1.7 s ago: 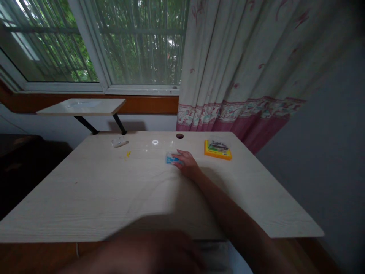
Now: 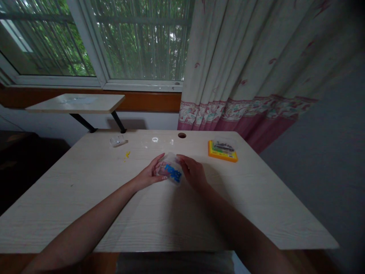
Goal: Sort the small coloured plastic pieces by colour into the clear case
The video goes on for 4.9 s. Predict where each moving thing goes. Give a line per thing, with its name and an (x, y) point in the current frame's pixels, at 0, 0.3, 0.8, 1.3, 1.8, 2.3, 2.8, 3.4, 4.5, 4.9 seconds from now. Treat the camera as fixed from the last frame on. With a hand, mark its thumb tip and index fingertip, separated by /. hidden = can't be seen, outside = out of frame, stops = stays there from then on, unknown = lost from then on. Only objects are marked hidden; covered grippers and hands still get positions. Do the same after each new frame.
small clear plastic case: (171, 169) (170, 165) (171, 169) (166, 169) (134, 149) (122, 149) (123, 149) (125, 149) (133, 150) (130, 145)
blue plastic pieces: (173, 173) (170, 171) (167, 173) (157, 173) (122, 151) (114, 154) (115, 153) (125, 161) stops
left hand: (166, 179)/(165, 154) (161, 166)/(165, 157) (158, 163)/(164, 156) (155, 160)/(163, 156) (123, 145)/(125, 136) (114, 152)/(115, 140) (118, 155)/(118, 139) (122, 157)/(123, 139) (131, 161)/(133, 142) (128, 155)/(127, 137)
right hand: (180, 162)/(175, 157) (187, 154)/(183, 150) (182, 158)/(179, 157) (181, 157)/(174, 159) stops

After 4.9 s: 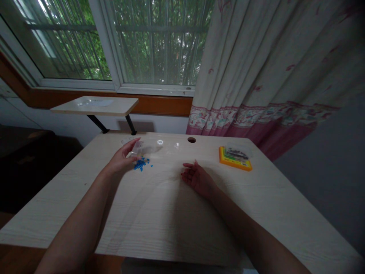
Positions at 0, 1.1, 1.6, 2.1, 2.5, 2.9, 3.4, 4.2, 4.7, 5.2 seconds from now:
small clear plastic case: (143, 148) hidden hidden (112, 151) stops
clear hinged plastic case: (237, 153) (237, 153) (238, 152) (236, 154) (191, 160) (171, 171) (172, 171) (182, 176) (178, 173) (151, 151)
brown plastic pieces: (237, 154) (237, 154) (238, 153) (235, 154) (190, 160) (171, 173) (171, 171) (184, 182) (176, 176) (147, 153)
right hand: (193, 162)/(185, 165) (195, 160)/(188, 163) (235, 152)/(241, 145) (232, 154)/(241, 150) (192, 167)/(194, 156) (181, 181)/(175, 167) (180, 179)/(173, 170) (195, 164)/(189, 163) (193, 162)/(187, 167) (194, 164)/(185, 165)

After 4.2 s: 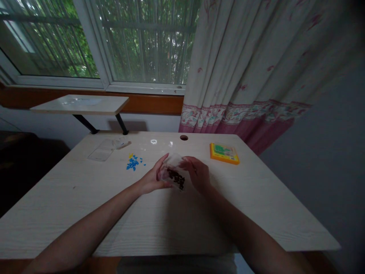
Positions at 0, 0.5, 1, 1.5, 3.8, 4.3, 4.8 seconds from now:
clear hinged plastic case: (174, 172) (170, 170) (143, 150) (135, 151) hidden hidden hidden
brown plastic pieces: (176, 178) (168, 173) (139, 152) (133, 155) (144, 161) stops
left hand: (171, 187)/(168, 153) (159, 167)/(163, 152) (140, 149)/(132, 136) (132, 151)/(124, 134) unknown

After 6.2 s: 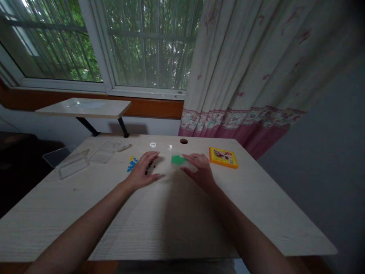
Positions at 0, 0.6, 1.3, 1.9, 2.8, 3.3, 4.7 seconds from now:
clear hinged plastic case: (181, 160) (163, 172) (173, 177) (172, 173) (141, 149) (141, 156) (145, 155)
green plastic pieces: (178, 160) (163, 172) (172, 177) (168, 173) (136, 152) (137, 158) (144, 165)
left hand: (159, 175)/(159, 154) (168, 183)/(165, 155) (173, 191)/(172, 160) (160, 177)/(168, 159) (133, 152)/(134, 142) (135, 157)/(135, 145) (138, 164)/(140, 144)
right hand: (184, 166)/(186, 155) (173, 179)/(166, 173) (184, 169)/(178, 166) (191, 160)/(184, 161) stops

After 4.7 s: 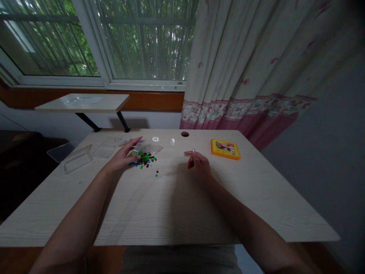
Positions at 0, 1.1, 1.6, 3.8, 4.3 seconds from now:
clear hinged plastic case: (145, 148) (140, 142) (124, 132) (84, 174) (84, 174)
yellow plastic box: (225, 149) (225, 149) (225, 149) (224, 148) (206, 143)
left hand: (140, 157)/(140, 138) (139, 153)/(137, 134) (127, 142)/(115, 129) (91, 182)/(51, 163) (165, 179)/(153, 149)
right hand: (194, 151)/(185, 153) (195, 151)/(185, 154) (195, 151)/(185, 153) (227, 157)/(228, 142) (207, 154)/(208, 136)

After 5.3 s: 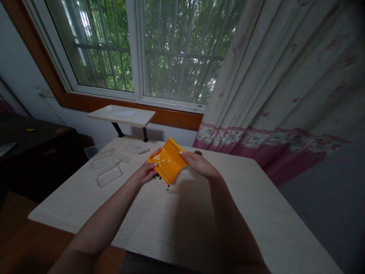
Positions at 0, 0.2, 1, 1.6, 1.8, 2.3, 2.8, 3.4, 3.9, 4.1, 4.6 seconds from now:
yellow plastic box: (168, 161) (167, 161) (159, 158) (163, 159) (164, 159) (166, 159) (169, 159) (169, 158) (167, 158) stops
white plastic pieces: (160, 160) (158, 159) (154, 167) hidden hidden hidden hidden hidden hidden hidden hidden
left hand: (158, 165)/(162, 150) (154, 162)/(160, 150) (148, 162)/(153, 154) (155, 167)/(158, 148) (156, 169)/(159, 147) (157, 172)/(163, 149) (159, 175)/(166, 153) (159, 174)/(165, 151) (159, 171)/(161, 147) stops
right hand: (181, 153)/(176, 159) (179, 155)/(177, 158) (175, 165)/(174, 163) (177, 165)/(177, 164) (178, 165)/(178, 164) (178, 164)/(178, 164) (178, 163)/(177, 164) (177, 163)/(177, 165) (171, 172)/(172, 168) stops

